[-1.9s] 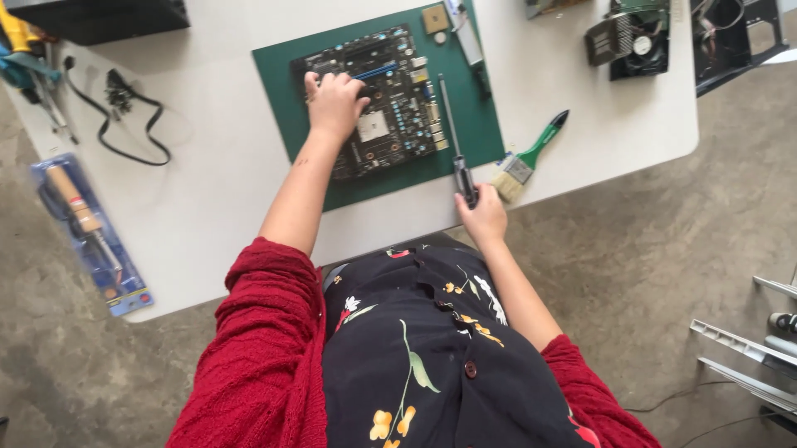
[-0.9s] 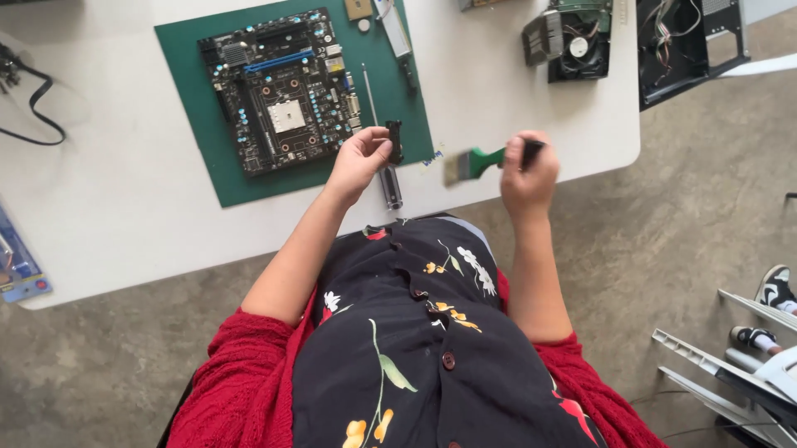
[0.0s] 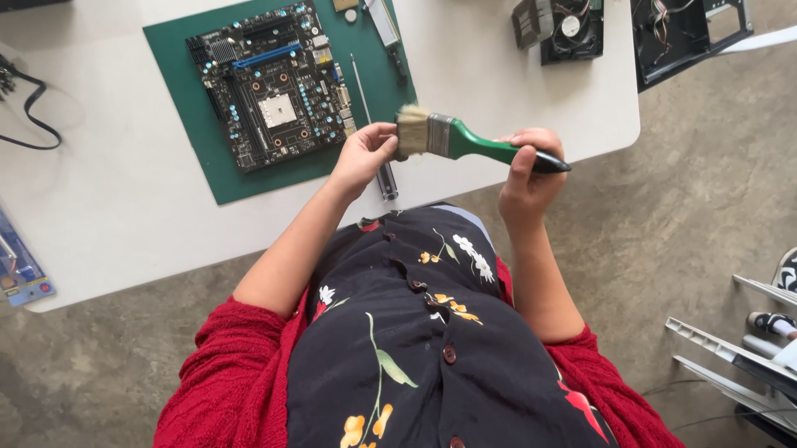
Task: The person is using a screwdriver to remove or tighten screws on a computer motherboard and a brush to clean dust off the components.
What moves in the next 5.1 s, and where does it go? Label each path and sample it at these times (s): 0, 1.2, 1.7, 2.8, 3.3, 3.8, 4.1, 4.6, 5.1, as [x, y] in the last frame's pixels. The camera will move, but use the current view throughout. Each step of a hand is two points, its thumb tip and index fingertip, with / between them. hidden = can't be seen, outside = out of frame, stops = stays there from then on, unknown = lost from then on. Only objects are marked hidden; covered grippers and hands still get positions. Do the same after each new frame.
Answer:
green-handled paintbrush: [473, 142] [494, 166] [489, 167] [483, 159] [479, 162] [508, 158] [491, 174] [487, 130] [351, 122]
small black plastic bracket: [400, 139] [413, 146] [412, 140] [406, 139] [407, 125] [390, 87] [390, 72] stops
left hand: [401, 139]/[404, 127] [417, 148]/[420, 137] [413, 137]/[423, 130] [406, 133]/[421, 123] [404, 131]/[421, 120] [396, 88]/[393, 85] [391, 66]/[384, 65] [341, 169]/[348, 158] [311, 131]/[285, 96]
right hand: [527, 151]/[515, 148] [476, 151]/[473, 133] [472, 153]/[469, 135] [460, 148]/[459, 128] [457, 152]/[456, 133] [501, 144]/[502, 132] [481, 165]/[488, 152] [487, 114]/[483, 124] [344, 118]/[351, 119]

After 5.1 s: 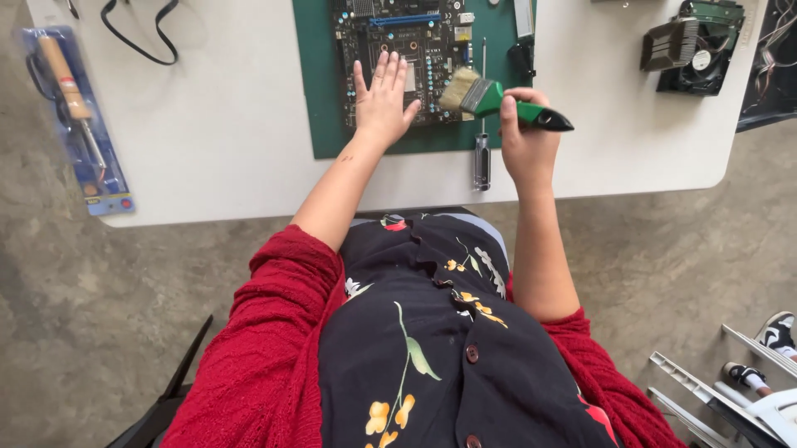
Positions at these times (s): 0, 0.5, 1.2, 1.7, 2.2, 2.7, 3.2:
green-handled paintbrush: [501, 102] [456, 90] [407, 27] [389, 87] [423, 59] [397, 92] [390, 120]
left hand: [421, 100]/[404, 59] [386, 129]/[374, 87] [359, 154]/[337, 113] stops
right hand: [507, 97]/[506, 99] [475, 91]/[471, 85] [416, 34]/[411, 31] [396, 61]/[416, 79] [415, 57]/[423, 62] [405, 98]/[404, 97] [398, 104]/[402, 110]

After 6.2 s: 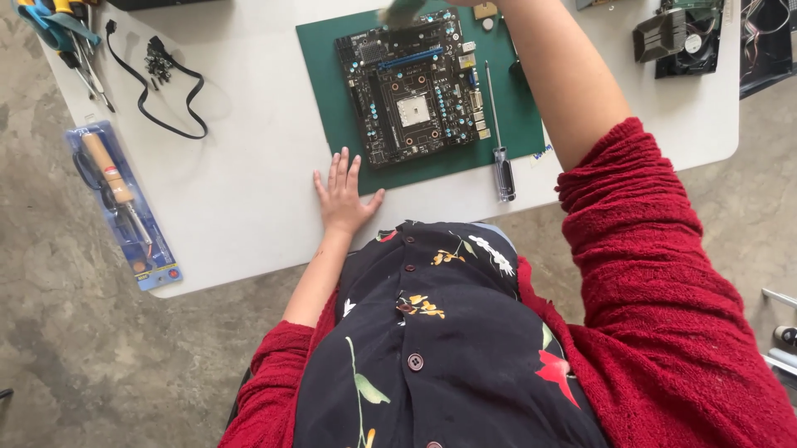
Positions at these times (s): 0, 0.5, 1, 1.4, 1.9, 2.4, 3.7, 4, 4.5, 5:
green-handled paintbrush: hidden hidden [459, 66] [484, 104] [481, 127] [478, 120] [484, 121] [487, 122] [499, 103] [489, 89]
left hand: [383, 191]/[360, 156] [382, 192]/[359, 157] [383, 189]/[358, 156] [383, 187]/[357, 155] [383, 188]/[357, 155] [398, 167]/[382, 121] stops

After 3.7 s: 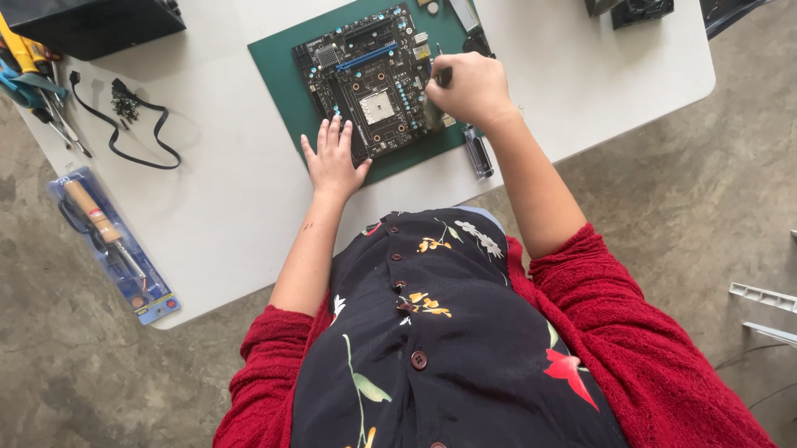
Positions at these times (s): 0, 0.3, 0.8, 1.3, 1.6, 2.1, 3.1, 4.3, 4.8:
green-handled paintbrush: [436, 97] [441, 98] [448, 77] [437, 66] [429, 71] [429, 89] [478, 73] [486, 86] [490, 89]
left hand: [369, 161]/[348, 122] [370, 161]/[349, 121] [370, 161]/[349, 121] [368, 161]/[348, 121] [365, 161]/[345, 121] [360, 168]/[342, 128] [358, 171]/[337, 131] stops
right hand: [434, 81]/[435, 86] [441, 69]/[452, 80] [455, 55]/[457, 60] [426, 68]/[433, 58] [422, 71]/[428, 79] [418, 83]/[431, 91] [473, 71]/[467, 74] [479, 75]/[466, 77] [484, 81]/[471, 84]

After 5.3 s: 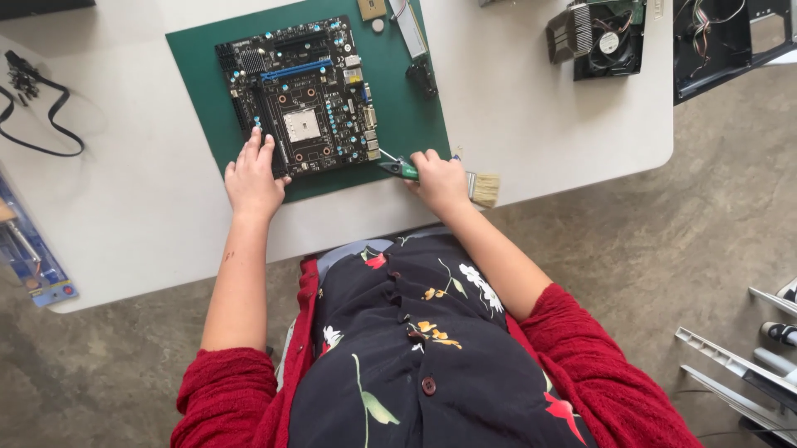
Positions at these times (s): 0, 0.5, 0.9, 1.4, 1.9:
green-handled paintbrush: [438, 179] [507, 194] [419, 171] [453, 148] [440, 126]
long screwdriver with black and clear handle: [391, 157] [474, 169] [343, 75] [145, 164] [189, 126]
left hand: [287, 182]/[270, 137] [335, 177]/[308, 132] [347, 166]/[342, 149] [170, 207]/[149, 208] [214, 176]/[194, 176]
right hand: [410, 184]/[417, 160] [482, 206]/[499, 193] [394, 159]/[383, 137] [460, 132]/[445, 136] [459, 124]/[454, 114]

